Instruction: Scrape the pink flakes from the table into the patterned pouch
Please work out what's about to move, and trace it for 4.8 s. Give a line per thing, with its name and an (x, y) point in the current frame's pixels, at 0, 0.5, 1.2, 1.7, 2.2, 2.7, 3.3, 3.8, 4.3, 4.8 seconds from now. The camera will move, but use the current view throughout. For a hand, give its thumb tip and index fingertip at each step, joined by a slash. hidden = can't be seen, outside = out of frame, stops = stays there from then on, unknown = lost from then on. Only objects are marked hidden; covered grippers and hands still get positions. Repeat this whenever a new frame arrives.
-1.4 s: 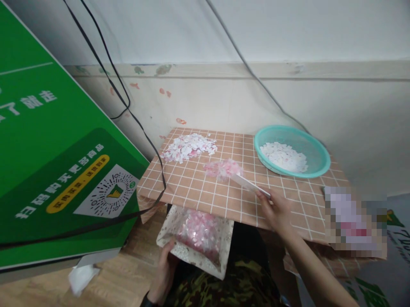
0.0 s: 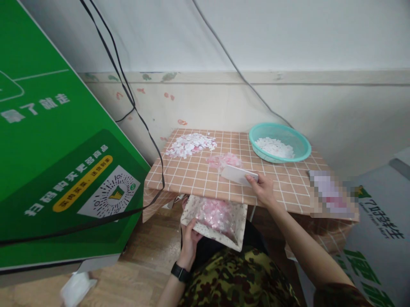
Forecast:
white rectangular scraper card: (239, 176) (238, 172) (233, 172) (231, 186) (230, 184) (229, 180) (224, 166) (221, 164) (219, 166) (222, 168)
patterned tray-like pouch: (215, 220) (217, 220) (214, 218) (209, 217) stops
right hand: (247, 175)/(250, 182) (246, 176)/(245, 177) (240, 176)/(238, 175) (239, 186)/(239, 189) (236, 190)/(233, 188) (235, 183)/(234, 185) (230, 166)/(229, 167) (226, 165)/(225, 166) (225, 165)/(225, 166) (227, 168)/(227, 170)

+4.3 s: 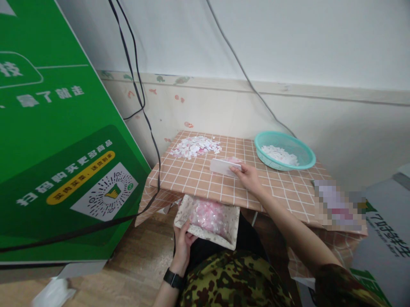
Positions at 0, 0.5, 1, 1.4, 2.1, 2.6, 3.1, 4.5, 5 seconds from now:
white rectangular scraper card: (225, 168) (228, 170) (222, 168) (229, 170) (224, 172) (223, 177) (218, 193) (244, 175) (259, 168)
right hand: (232, 167)/(231, 169) (234, 169)/(233, 173) (228, 167)/(225, 167) (234, 171)/(233, 174) (231, 174)/(233, 181) (230, 176)/(233, 184) (225, 195)/(220, 195) (251, 175)/(252, 182) (265, 169)/(264, 172)

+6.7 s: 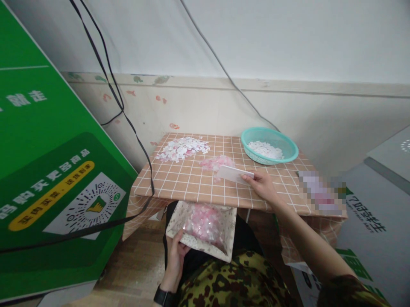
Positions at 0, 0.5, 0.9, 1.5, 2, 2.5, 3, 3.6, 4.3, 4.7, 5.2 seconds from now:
white rectangular scraper card: (234, 175) (233, 177) (230, 172) (227, 176) (233, 181) (227, 185) (227, 177) (221, 179) (216, 193) (231, 173) (216, 163)
right hand: (242, 176)/(240, 179) (241, 178)/(241, 181) (238, 174)/(237, 178) (233, 178)/(233, 181) (238, 182)/(238, 187) (234, 186)/(234, 191) (233, 178)/(233, 182) (227, 181)/(228, 186) (224, 198)/(217, 195) (237, 176)/(235, 176) (220, 160)/(224, 166)

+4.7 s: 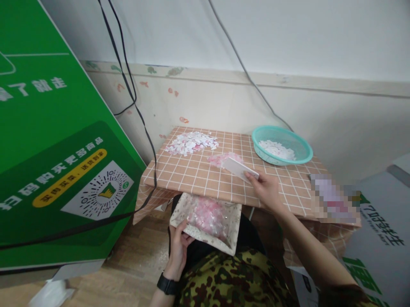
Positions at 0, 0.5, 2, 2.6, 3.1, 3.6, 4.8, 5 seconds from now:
white rectangular scraper card: (240, 170) (226, 159) (229, 159) (229, 158) (226, 158) (229, 158) (227, 158) (226, 161)
right hand: (247, 174)/(244, 174) (230, 157)/(233, 162) (232, 154)/(235, 158) (232, 154)/(234, 158) (229, 156)/(231, 161) (232, 154)/(235, 159) (230, 155)/(231, 159) (229, 157)/(231, 161)

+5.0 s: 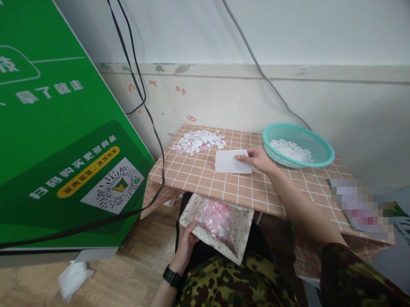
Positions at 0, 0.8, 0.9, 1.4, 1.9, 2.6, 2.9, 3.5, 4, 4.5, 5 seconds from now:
white rectangular scraper card: (233, 161) (230, 164) (231, 165) (234, 174) (228, 172) (223, 170) (227, 172) (225, 187) (233, 168) (227, 166) (221, 170)
patterned tray-like pouch: (217, 224) (218, 224) (217, 224) (213, 221) stops
right hand: (236, 158)/(238, 161) (235, 161)/(237, 165) (236, 163)/(237, 166) (241, 178)/(242, 185) (233, 176)/(233, 180) (229, 172)/(226, 173) (234, 174)/(230, 174) (233, 192)/(226, 189) (239, 171)/(241, 179) (231, 167)/(232, 171) (228, 173)/(224, 172)

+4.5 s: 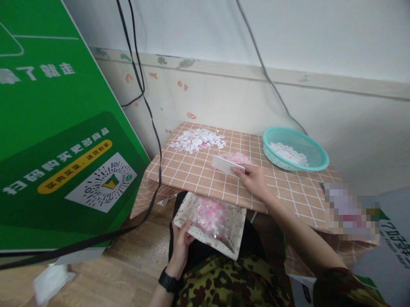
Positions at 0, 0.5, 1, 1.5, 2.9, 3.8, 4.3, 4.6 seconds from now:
white rectangular scraper card: (228, 166) (222, 170) (232, 189) (253, 175) (250, 180) (255, 180) (246, 187) (241, 183)
right hand: (233, 167)/(232, 171) (229, 173)/(225, 172) (241, 192)/(236, 193) (262, 179)/(262, 185) (261, 185)/(257, 187) (263, 183)/(261, 188) (252, 191)/(249, 192) (248, 188)/(245, 188)

